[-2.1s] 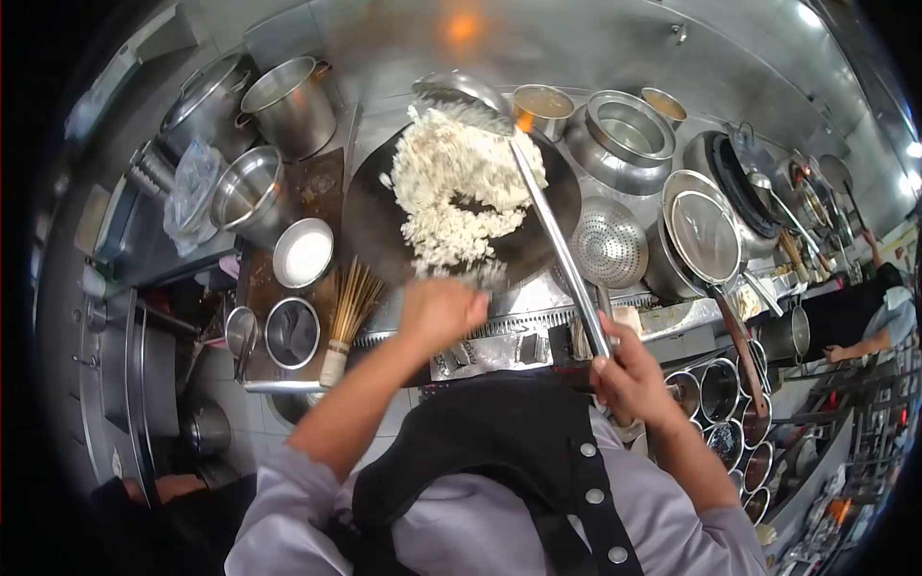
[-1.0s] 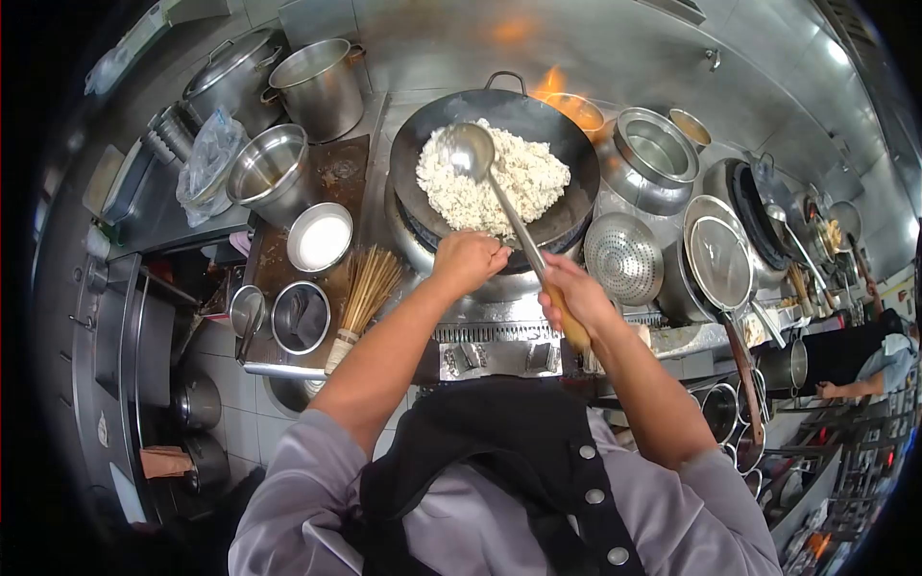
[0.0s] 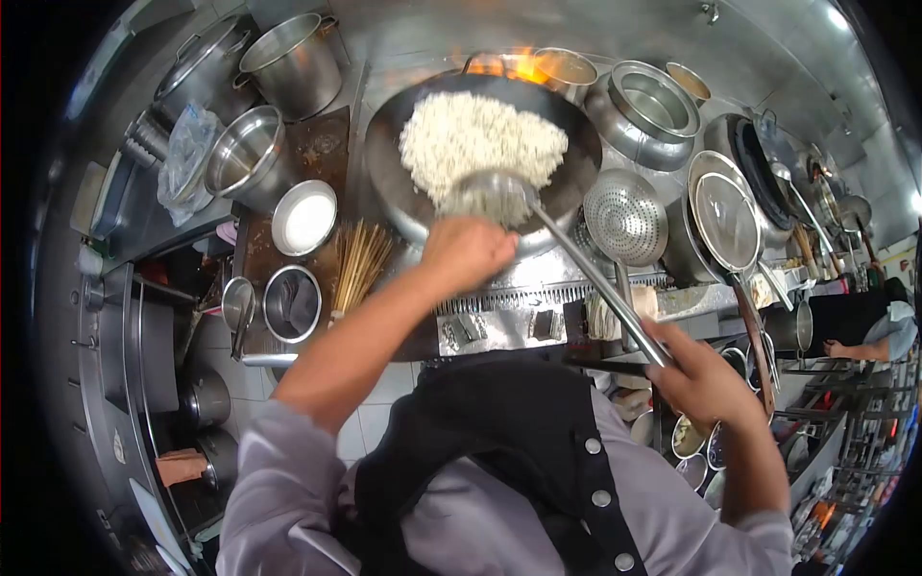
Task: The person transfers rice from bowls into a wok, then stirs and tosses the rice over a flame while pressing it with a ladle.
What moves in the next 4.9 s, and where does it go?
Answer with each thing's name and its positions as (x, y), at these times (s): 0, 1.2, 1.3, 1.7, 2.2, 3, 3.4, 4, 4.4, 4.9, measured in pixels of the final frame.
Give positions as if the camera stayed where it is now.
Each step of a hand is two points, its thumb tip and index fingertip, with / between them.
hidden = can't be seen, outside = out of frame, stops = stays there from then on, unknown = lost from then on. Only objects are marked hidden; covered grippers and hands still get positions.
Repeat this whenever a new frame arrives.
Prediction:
black iron wok: (483, 156) (479, 208) (482, 178) (483, 167) (485, 158) (482, 131) (476, 134) (475, 134) (487, 162) (496, 159)
long steel ladle with wooden handle: (576, 259) (589, 186) (612, 197) (575, 189) (589, 286) (619, 194) (547, 188) (560, 167) (590, 247) (561, 288)
white rice: (480, 144) (481, 152) (483, 159) (482, 146) (484, 156) (480, 145) (450, 142) (461, 139) (472, 156) (487, 146)
left hand: (512, 229)/(486, 242) (506, 325)/(477, 330) (508, 296)/(476, 303) (505, 285)/(477, 292) (514, 245)/(487, 256) (506, 213)/(484, 224) (506, 214)/(486, 223) (505, 214)/(482, 224) (516, 234)/(489, 246) (512, 252)/(484, 259)
right hand: (646, 365)/(638, 319) (651, 309)/(636, 271) (675, 339)/(659, 298) (619, 344)/(623, 300) (654, 399)/(649, 349) (628, 293)/(634, 252) (581, 289)/(575, 242) (580, 237)/(582, 204) (673, 370)/(669, 315) (607, 387)/(607, 336)

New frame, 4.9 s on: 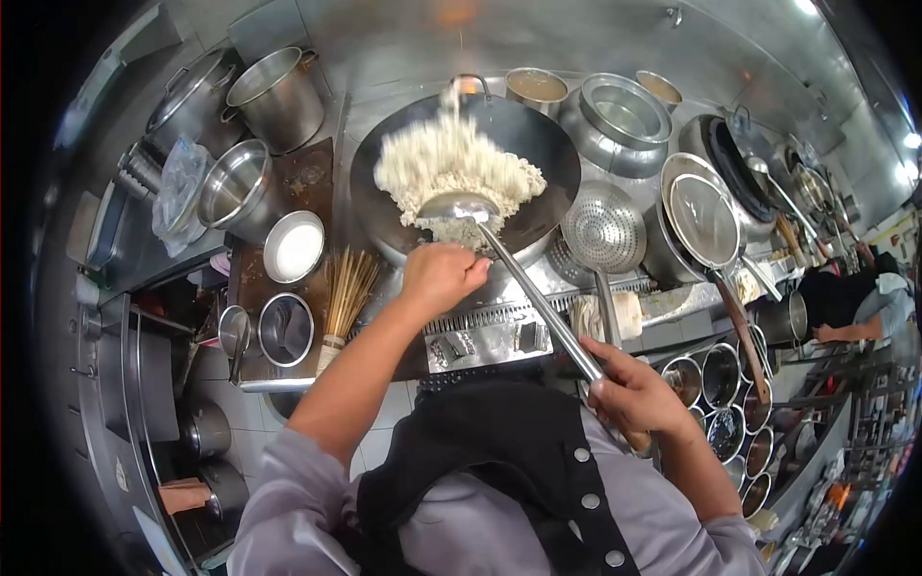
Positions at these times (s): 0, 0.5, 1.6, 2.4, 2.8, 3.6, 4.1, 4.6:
black iron wok: (465, 180) (460, 163) (457, 161) (452, 183) (449, 208) (473, 152) (462, 181) (449, 173)
long steel ladle with wooden handle: (536, 297) (535, 262) (534, 288) (555, 316) (529, 289) (535, 262) (559, 272) (530, 257)
white rice: (457, 168) (456, 172) (459, 165) (453, 188) (449, 142) (470, 168) (460, 197) (440, 199)
left hand: (486, 266)/(461, 275) (501, 271)/(478, 280) (481, 239)/(457, 249) (489, 266)/(466, 274) (481, 316)/(457, 323) (486, 231)/(465, 241) (501, 256)/(476, 268) (487, 278)/(465, 286)
right hand: (586, 386)/(584, 339) (605, 354)/(598, 312) (596, 389)/(591, 344) (630, 413)/(621, 364) (598, 395)/(597, 349) (568, 383)/(568, 372) (633, 375)/(622, 319) (578, 341)/(570, 303)

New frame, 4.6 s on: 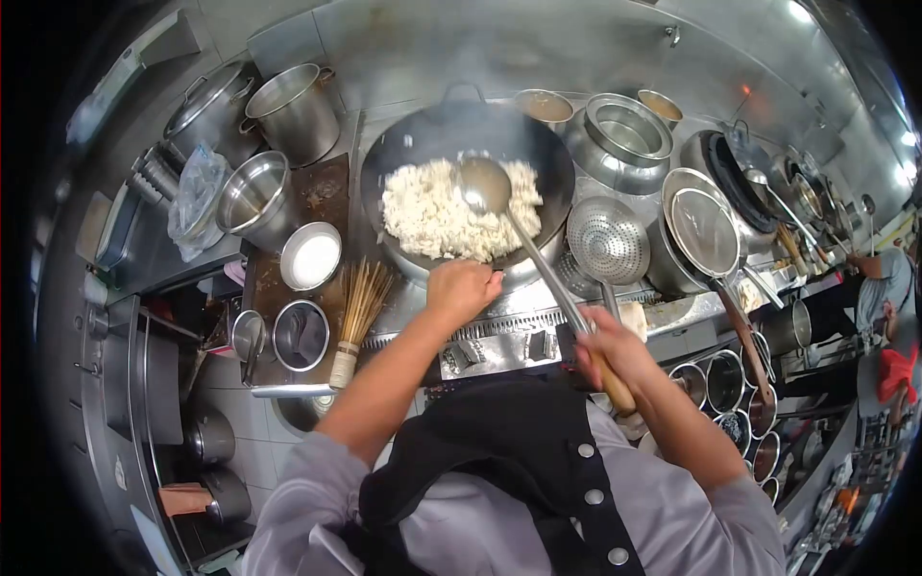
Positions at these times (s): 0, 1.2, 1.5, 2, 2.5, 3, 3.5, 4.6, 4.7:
black iron wok: (467, 186) (470, 194) (464, 200) (460, 174) (459, 176) (459, 176) (459, 176) (470, 220) (468, 191)
long steel ladle with wooden handle: (540, 265) (548, 277) (606, 215) (536, 208) (525, 209) (484, 234) (509, 233) (544, 285) (546, 299)
white rice: (457, 210) (470, 217) (468, 200) (450, 188) (443, 186) (453, 186) (456, 187) (467, 156) (466, 184)
left hand: (500, 284)/(480, 292) (507, 282)/(484, 291) (501, 293)/(477, 300) (479, 271)/(465, 256) (401, 454)/(398, 454) (394, 450)/(389, 451) (415, 356)/(409, 353) (491, 315)/(466, 321) (489, 271)/(465, 279)
right hand: (587, 339)/(579, 305) (607, 341)/(593, 309) (631, 325)/(628, 278) (550, 280)/(552, 247) (549, 284)/(546, 250) (523, 269)/(512, 250) (546, 287)/(535, 264) (591, 380)/(591, 338) (603, 405)/(603, 363)

